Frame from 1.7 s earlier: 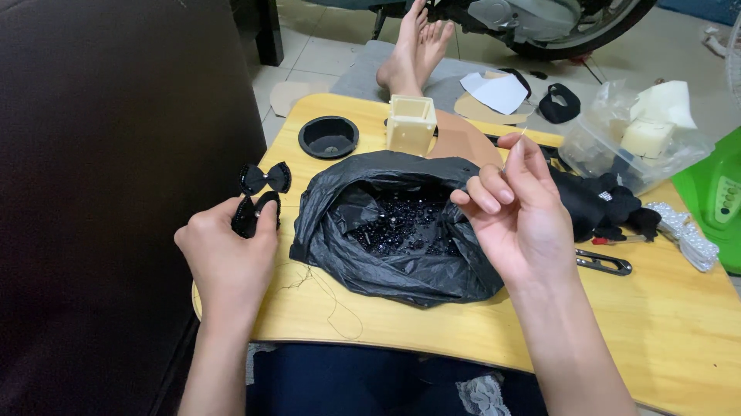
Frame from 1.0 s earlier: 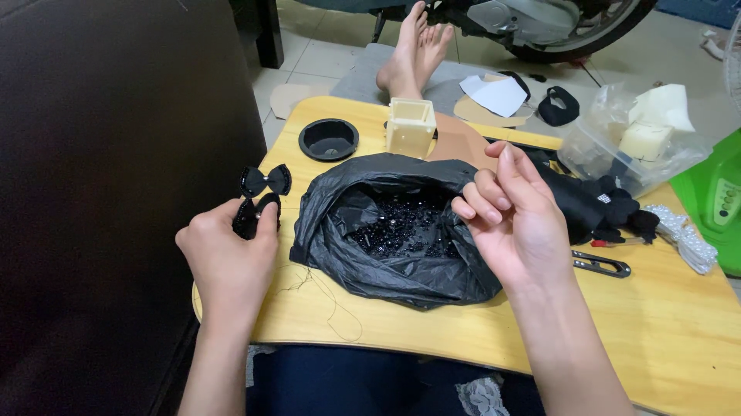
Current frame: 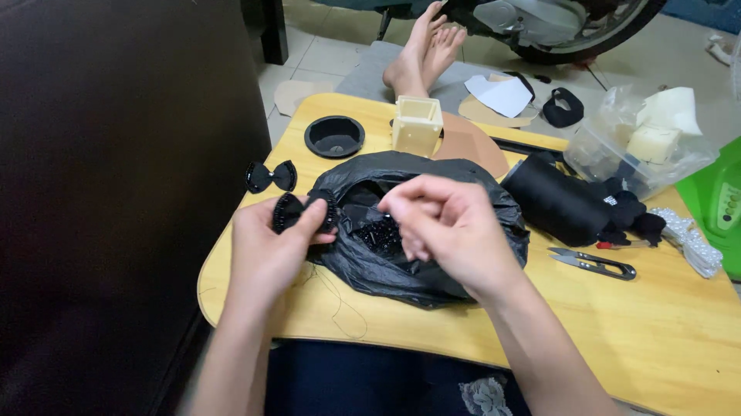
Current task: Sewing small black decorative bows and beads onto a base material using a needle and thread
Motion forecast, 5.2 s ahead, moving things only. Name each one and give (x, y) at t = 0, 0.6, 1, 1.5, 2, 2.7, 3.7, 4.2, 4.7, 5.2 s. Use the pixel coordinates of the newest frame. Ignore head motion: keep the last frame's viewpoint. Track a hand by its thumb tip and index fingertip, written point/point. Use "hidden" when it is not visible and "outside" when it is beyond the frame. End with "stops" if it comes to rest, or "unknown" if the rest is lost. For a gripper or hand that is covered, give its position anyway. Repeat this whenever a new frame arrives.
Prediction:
black beaded fabric bow: (304, 213) (331, 221) (332, 220) (335, 221) (336, 220) (336, 221) (356, 237) (299, 235) (347, 223) (353, 194)
threaded sewing needle: (377, 208) (366, 222) (366, 222) (367, 222) (370, 223) (370, 222) (449, 167) (483, 151) (366, 220) hidden
left hand: (319, 203)/(318, 209) (348, 213)/(349, 213) (350, 213)/(351, 213) (353, 215)/(354, 214) (353, 214)/(358, 212) (354, 215)/(357, 212) (358, 247)/(359, 237) (308, 243)/(309, 227) (354, 243)/(357, 217) (323, 186)/(359, 217)
right hand: (394, 203)/(385, 203) (385, 237)/(370, 235) (382, 234)/(366, 234) (382, 236)/(367, 235) (383, 229)/(367, 231) (381, 227)/(367, 231) (456, 166)/(449, 168) (484, 155)/(485, 151) (373, 230)/(368, 235) (379, 207)/(373, 208)

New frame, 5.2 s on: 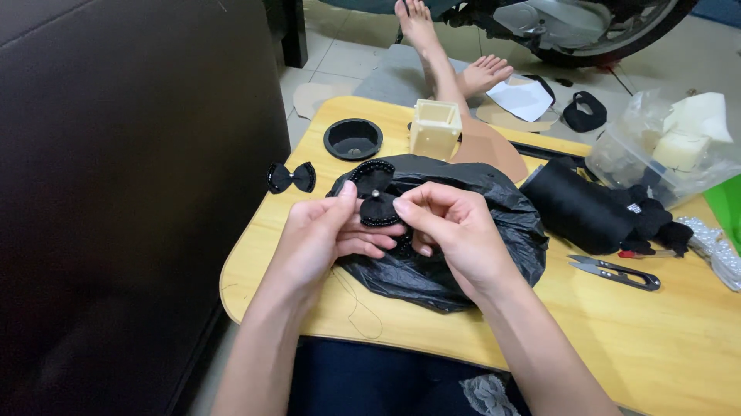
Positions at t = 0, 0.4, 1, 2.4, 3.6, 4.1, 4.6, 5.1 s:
black beaded fabric bow: (375, 193) (376, 193) (433, 196) (396, 214) (401, 213) (396, 210) stops
threaded sewing needle: hidden hidden hidden (419, 231) (408, 243) (436, 219) (437, 219) (430, 227)
left hand: (347, 184)/(380, 215) (397, 209)/(391, 211) (446, 224)/(443, 204) (411, 229)/(408, 214) (406, 225)/(406, 211) (403, 221)/(402, 209) stops
right hand: (401, 206)/(395, 206) (405, 208)/(399, 209) (434, 218)/(438, 169) (431, 231)/(457, 262) (418, 242)/(451, 269) (443, 221)/(465, 253) (446, 218)/(469, 254) (439, 222)/(463, 257)

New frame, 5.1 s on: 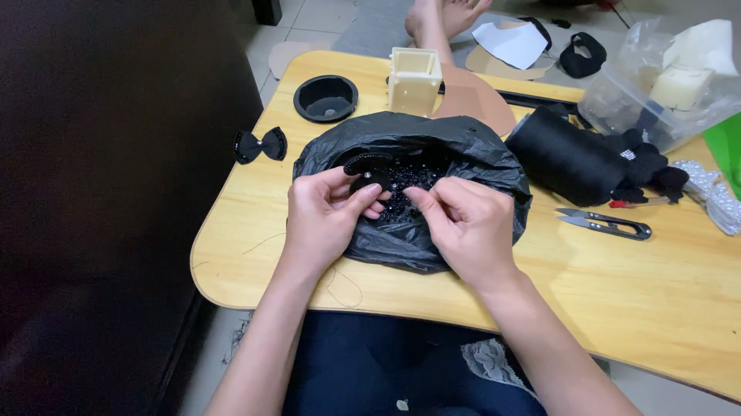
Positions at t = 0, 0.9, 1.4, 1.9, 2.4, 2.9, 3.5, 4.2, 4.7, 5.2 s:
threaded sewing needle: (402, 192) (406, 185) (408, 183) (408, 183) (409, 182) (409, 182) (410, 181) (414, 176) (407, 184) (397, 193)
right hand: (410, 185)/(438, 222) (417, 181)/(442, 219) (419, 180)/(443, 217) (419, 179)/(442, 216) (419, 179)/(442, 216) (419, 179)/(442, 216) (420, 177)/(443, 216) (426, 171)/(447, 212) (420, 178)/(443, 217) (408, 186)/(437, 220)

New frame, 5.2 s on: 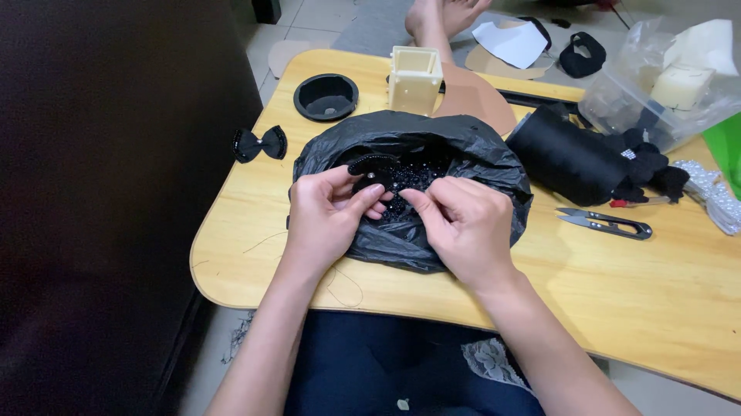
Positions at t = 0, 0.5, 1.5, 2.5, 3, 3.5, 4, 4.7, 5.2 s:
black beaded fabric bow: (370, 176) (369, 175) (335, 148) (273, 159) (217, 174) (242, 181) (274, 184) stops
threaded sewing needle: (397, 193) (416, 176) (404, 162) (407, 165) (437, 171) (482, 145) (480, 144) (461, 160) (453, 163)
left hand: (378, 187)/(379, 174) (378, 187)/(377, 172) (346, 156)/(360, 162) (298, 174)/(288, 157) (244, 187)/(232, 179) (259, 201)/(239, 192) (299, 166)/(283, 139) (407, 196)/(402, 194) (417, 204)/(408, 206)
right hand: (408, 185)/(437, 220) (424, 171)/(450, 216) (412, 157)/(437, 205) (414, 157)/(409, 188) (450, 159)/(443, 169) (491, 152)/(495, 162) (481, 157)/(474, 170) (464, 173)/(454, 174) (457, 174)/(447, 176)

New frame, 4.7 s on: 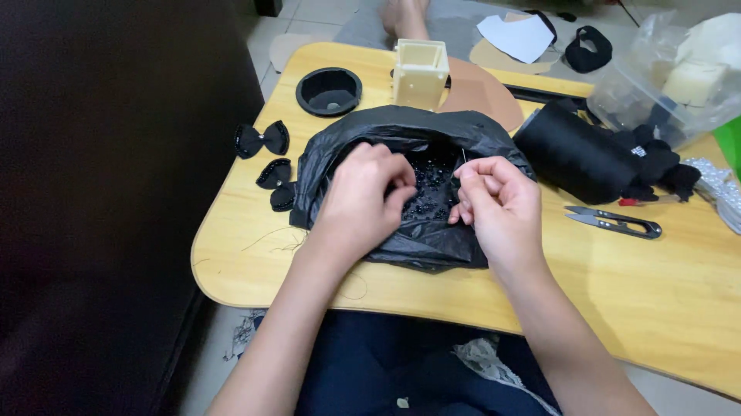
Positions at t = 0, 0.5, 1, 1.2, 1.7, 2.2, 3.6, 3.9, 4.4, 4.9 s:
threaded sewing needle: (464, 157) (457, 160) (436, 164) (424, 171) (416, 180) stops
left hand: (409, 194)/(405, 192) (419, 202)/(411, 203) (410, 170)/(399, 157) (419, 183)/(402, 159) (415, 177)/(397, 157) (413, 177)/(397, 160) (409, 180)/(397, 164) (410, 181)/(398, 165) (415, 187)/(400, 164) (413, 187)/(404, 164)
right hand: (467, 170)/(457, 172) (461, 171)/(451, 174) (441, 176)/(431, 176) (435, 180)/(425, 174) (427, 188)/(415, 187) (423, 188)/(412, 187) (424, 187)/(411, 189) (424, 188)/(412, 189) (425, 190)/(411, 190) (426, 186)/(413, 180)

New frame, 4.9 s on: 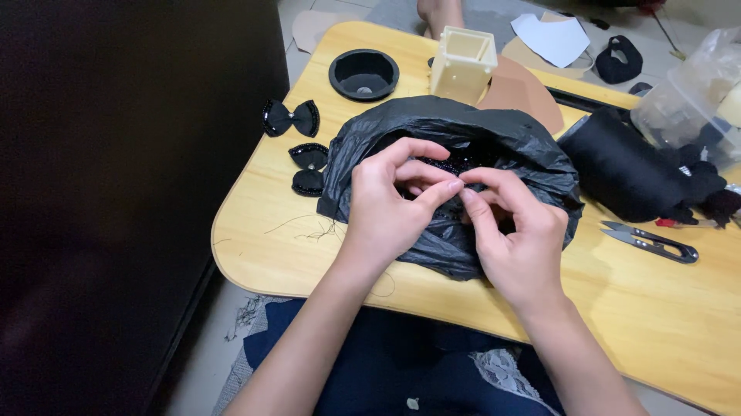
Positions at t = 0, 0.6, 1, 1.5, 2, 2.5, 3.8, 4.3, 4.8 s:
threaded sewing needle: (457, 177) (467, 176) (433, 167) (477, 152) (477, 168) (506, 161) (510, 164) (497, 169) (494, 171)
left hand: (453, 187)/(447, 162) (430, 164)/(427, 155) (373, 134)/(376, 130) (376, 140)/(379, 136) (390, 164)/(404, 149) (389, 172)/(409, 146) (395, 172)/(416, 166) (398, 170)/(418, 162) (412, 143)/(430, 140)
right hand: (469, 188)/(457, 180) (476, 184)/(466, 183) (448, 172)/(439, 167) (487, 160)/(484, 153) (483, 179)/(487, 178) (507, 174)/(506, 170) (509, 178)/(504, 176) (502, 181)/(496, 182) (500, 184)/(494, 184)

